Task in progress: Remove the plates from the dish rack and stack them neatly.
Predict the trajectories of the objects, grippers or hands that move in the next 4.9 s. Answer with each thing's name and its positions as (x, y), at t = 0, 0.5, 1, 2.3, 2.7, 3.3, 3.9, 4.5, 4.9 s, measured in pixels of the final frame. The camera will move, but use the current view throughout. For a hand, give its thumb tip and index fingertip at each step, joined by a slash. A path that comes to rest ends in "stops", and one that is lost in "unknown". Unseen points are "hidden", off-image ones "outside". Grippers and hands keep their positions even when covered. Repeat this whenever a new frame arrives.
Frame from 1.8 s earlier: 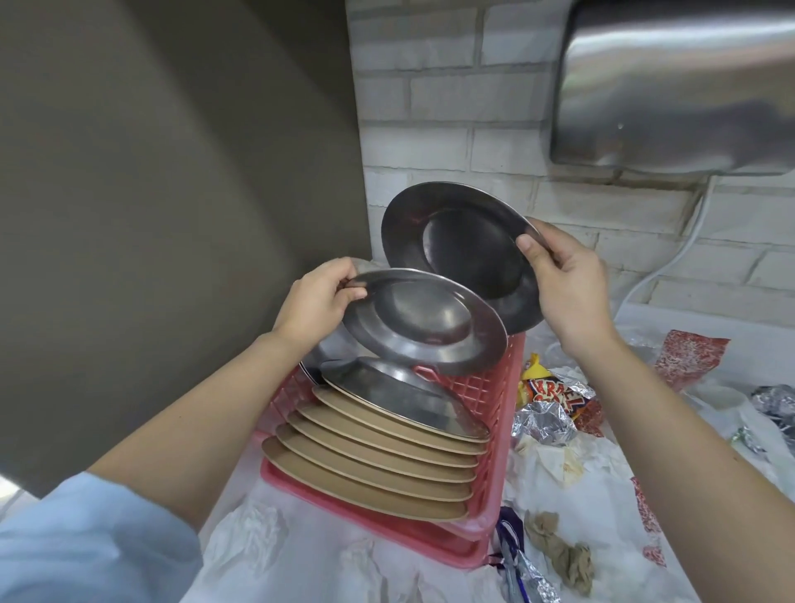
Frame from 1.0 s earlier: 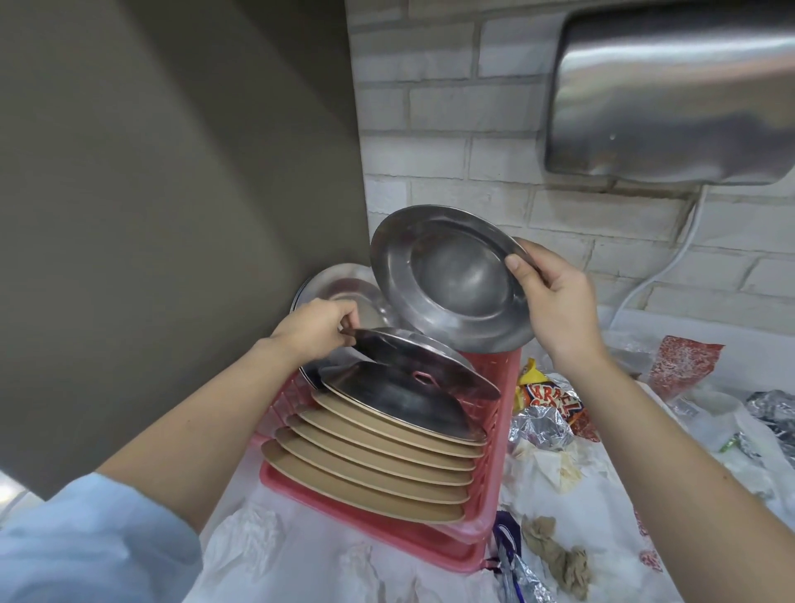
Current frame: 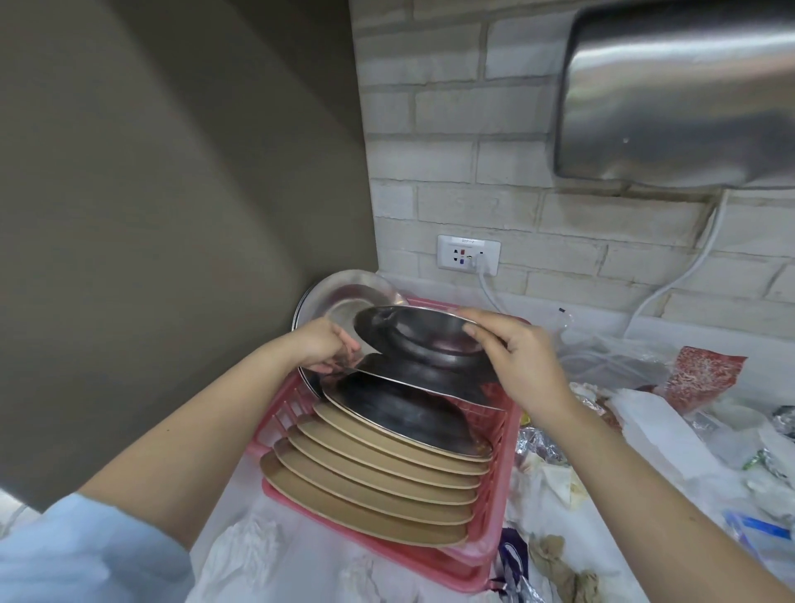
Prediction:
steel plate: (416, 384) (416, 385) (395, 413) stops
steel plate: (425, 338) (422, 351) (408, 363) (407, 356) (394, 379) (398, 396) (406, 393) stops
steel plate: (348, 303) (348, 303) (351, 329) (361, 302) (358, 310) (353, 318) stops
left hand: (341, 355)/(357, 353) (353, 354)/(360, 361) (307, 310)/(317, 299) (327, 289)/(321, 283) (327, 287)/(319, 279) (317, 291)/(308, 290) (327, 306)/(315, 299) (348, 306)/(357, 269) (337, 280)/(354, 266)
right hand: (468, 328)/(455, 308) (460, 346)/(445, 331) (442, 369)/(434, 347) (441, 342)/(424, 328) (427, 398)/(418, 372) (438, 387)/(427, 379) (383, 292)/(380, 268) (379, 280)/(382, 267) (389, 270)/(383, 266)

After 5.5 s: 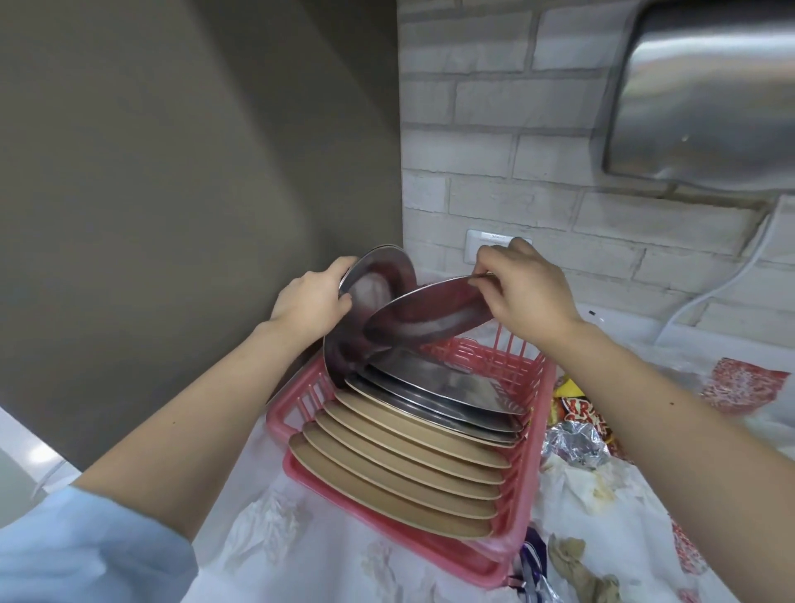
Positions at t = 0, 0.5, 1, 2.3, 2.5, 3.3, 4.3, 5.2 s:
steel plate: (432, 311) (456, 315) (451, 327) (436, 368) (446, 375) stops
steel plate: (370, 296) (372, 312) (381, 290) (384, 302) (385, 303) (394, 305) (449, 271) (450, 332)
steel plate: hidden hidden hidden hidden hidden hidden (371, 313) (389, 283)
left hand: (346, 291)/(355, 259) (356, 285)/(369, 255) (357, 286)/(369, 255) (356, 288)/(364, 261) (356, 284)/(367, 262) (365, 279)/(377, 266) (339, 308)/(362, 257) (342, 289)/(351, 262)
right hand: (479, 281)/(484, 280) (521, 309)/(534, 313) (517, 325)/(524, 335) (477, 370)/(463, 354) (433, 294)/(432, 293) (408, 258)/(405, 251) (513, 240)/(499, 228) (506, 354)/(492, 339)

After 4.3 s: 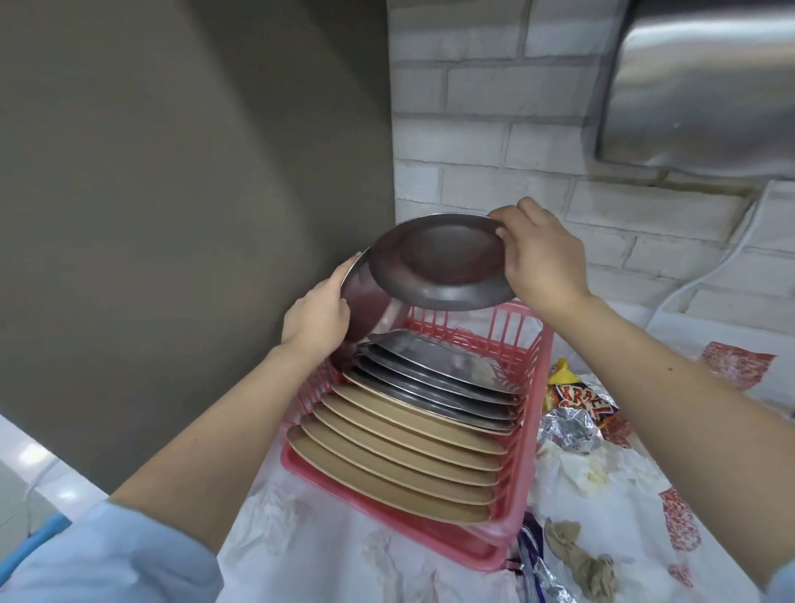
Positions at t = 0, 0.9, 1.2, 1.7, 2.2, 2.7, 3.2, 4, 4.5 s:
steel plate: (445, 261) (446, 323) (438, 331) (442, 348) (446, 353) stops
steel plate: (366, 305) (384, 274) (389, 273) (408, 273) (448, 279) (469, 296) (453, 322) (454, 340) (454, 340)
pink dish rack: (416, 423) (416, 423) (416, 423) (416, 423) (416, 423) (416, 423) (416, 423) (419, 407) (417, 398)
left hand: (335, 300)/(357, 249) (337, 281)/(346, 253) (339, 277)/(350, 251) (354, 258)/(369, 230) (395, 251)/(417, 238) (415, 268)/(414, 263) (391, 309)/(400, 301) (343, 334)/(356, 320) (313, 346)/(323, 343)
right hand: (508, 229)/(494, 217) (502, 343)/(488, 329) (490, 364)/(481, 342) (502, 386)/(486, 362) (502, 282)/(503, 228) (535, 303)/(518, 279) (518, 348)/(500, 322) (532, 394)/(534, 342) (529, 395)/(547, 353)

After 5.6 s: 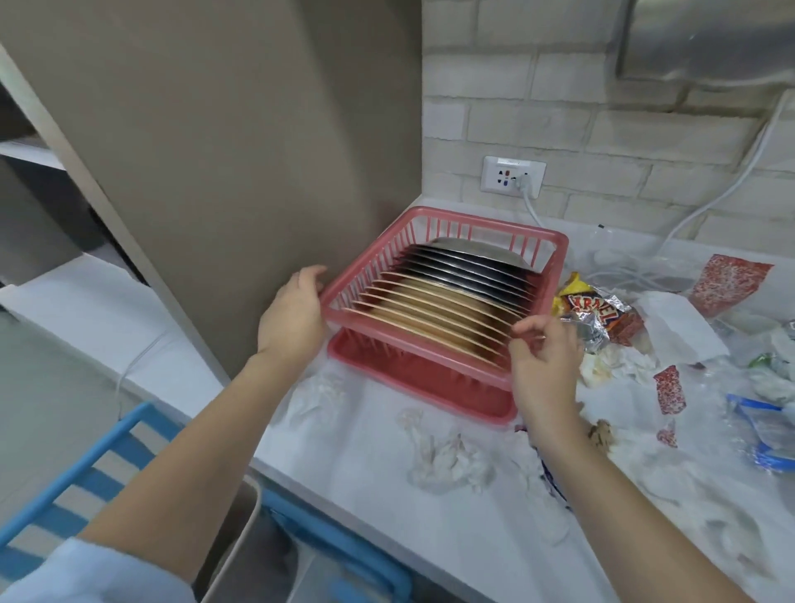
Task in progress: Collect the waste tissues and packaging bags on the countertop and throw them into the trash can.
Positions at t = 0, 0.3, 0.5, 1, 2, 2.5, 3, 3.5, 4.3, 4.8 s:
crumpled white tissue: (316, 399) (341, 403) (341, 411) (408, 470) (148, 554) (137, 552) (151, 584) outside hidden hidden
stained white tissue: (445, 456) (445, 456) (438, 457) (443, 470) (217, 520) (187, 548) (206, 538) (200, 587) hidden hidden
white tissue scrap: (539, 491) (539, 491) (539, 491) (539, 491) (539, 491) hidden hidden hidden hidden (550, 510)
purple foil wrapper: (549, 479) (549, 479) (549, 479) (549, 479) (549, 479) (549, 479) (549, 479) (549, 479) (549, 479) (550, 439)
left hand: (312, 307)/(320, 269) (329, 389)/(330, 366) (338, 418)/(341, 392) (427, 452)/(428, 444) (145, 528)/(129, 541) (150, 537)/(136, 543) (154, 547)/(169, 543) (160, 516)/(169, 521) (407, 486)/(418, 479) (588, 545)/(564, 476)
right hand: (518, 343)/(511, 327) (494, 437)/(480, 432) (472, 478)/(444, 438) (471, 470)/(449, 457) (216, 491)/(205, 501) (179, 552)/(170, 520) (202, 532)/(196, 521) (189, 546)/(180, 527) (443, 511)/(424, 507) (604, 524)/(576, 501)

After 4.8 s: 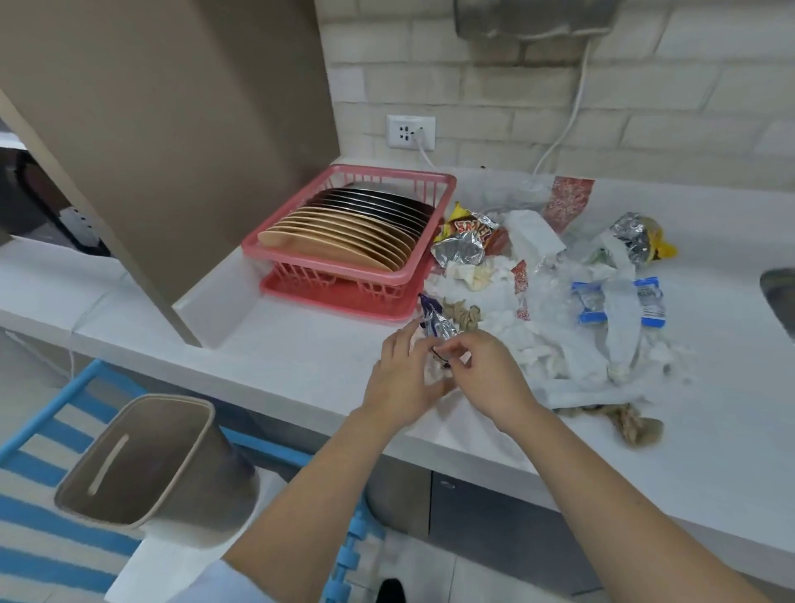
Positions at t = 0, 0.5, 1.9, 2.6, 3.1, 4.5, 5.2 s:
white tissue scrap: (435, 370) (403, 358) (159, 419) (157, 475) hidden hidden hidden
purple foil wrapper: (436, 323) (417, 318) (222, 405) (168, 448) (184, 474) stops
small white tissue wad: hidden hidden hidden hidden hidden (528, 435) (391, 379)
left hand: (452, 379)/(438, 340) (410, 358)/(408, 350) (164, 414)/(156, 405) (127, 451)/(151, 457) (129, 423)/(149, 420) (512, 423)/(520, 409) (331, 369)/(327, 377)
right hand: (456, 357)/(439, 347) (414, 361)/(412, 312) (229, 378)/(190, 378) (167, 439)/(151, 427) (175, 430)/(161, 431) (551, 445)/(534, 426) (391, 382)/(384, 358)

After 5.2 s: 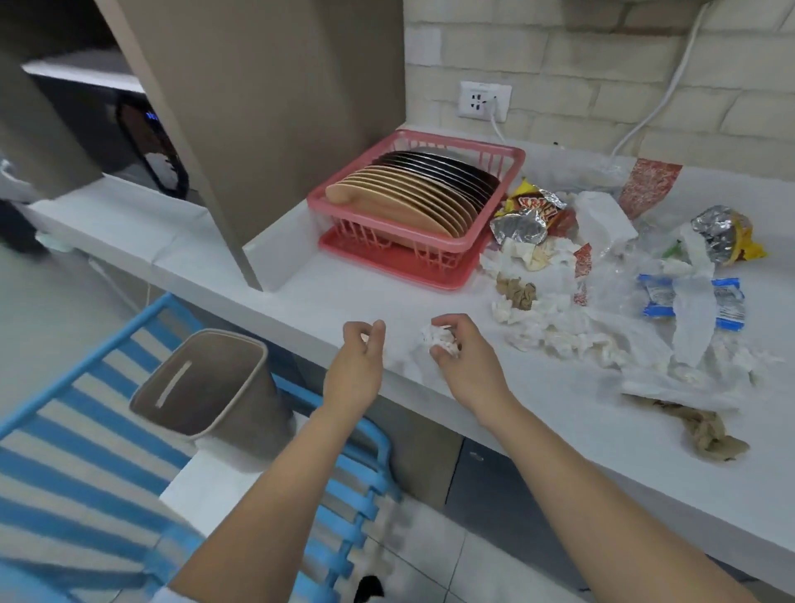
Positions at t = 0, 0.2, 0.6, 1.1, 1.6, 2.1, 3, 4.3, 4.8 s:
small white tissue wad: (437, 339) (359, 324) (237, 350) (213, 381) hidden hidden hidden hidden hidden
crumpled brown paper napkin: (702, 429) (702, 429) (702, 429) (702, 429) (702, 429) (702, 429) (671, 417) (651, 416) (554, 393)
left hand: (380, 323)/(373, 332) (291, 344)/(292, 344) (202, 351)/(199, 348) (172, 363)/(177, 374) (232, 327)/(238, 325) (448, 334)/(456, 333) (643, 380)/(633, 365) (629, 315)/(635, 348) (474, 354)/(497, 353)
right hand: (436, 343)/(432, 320) (352, 332)/(348, 308) (228, 356)/(225, 348) (201, 365)/(205, 356) (268, 356)/(258, 347) (493, 348)/(478, 338) (730, 404)/(712, 388) (708, 421)/(676, 403) (561, 374)/(575, 367)

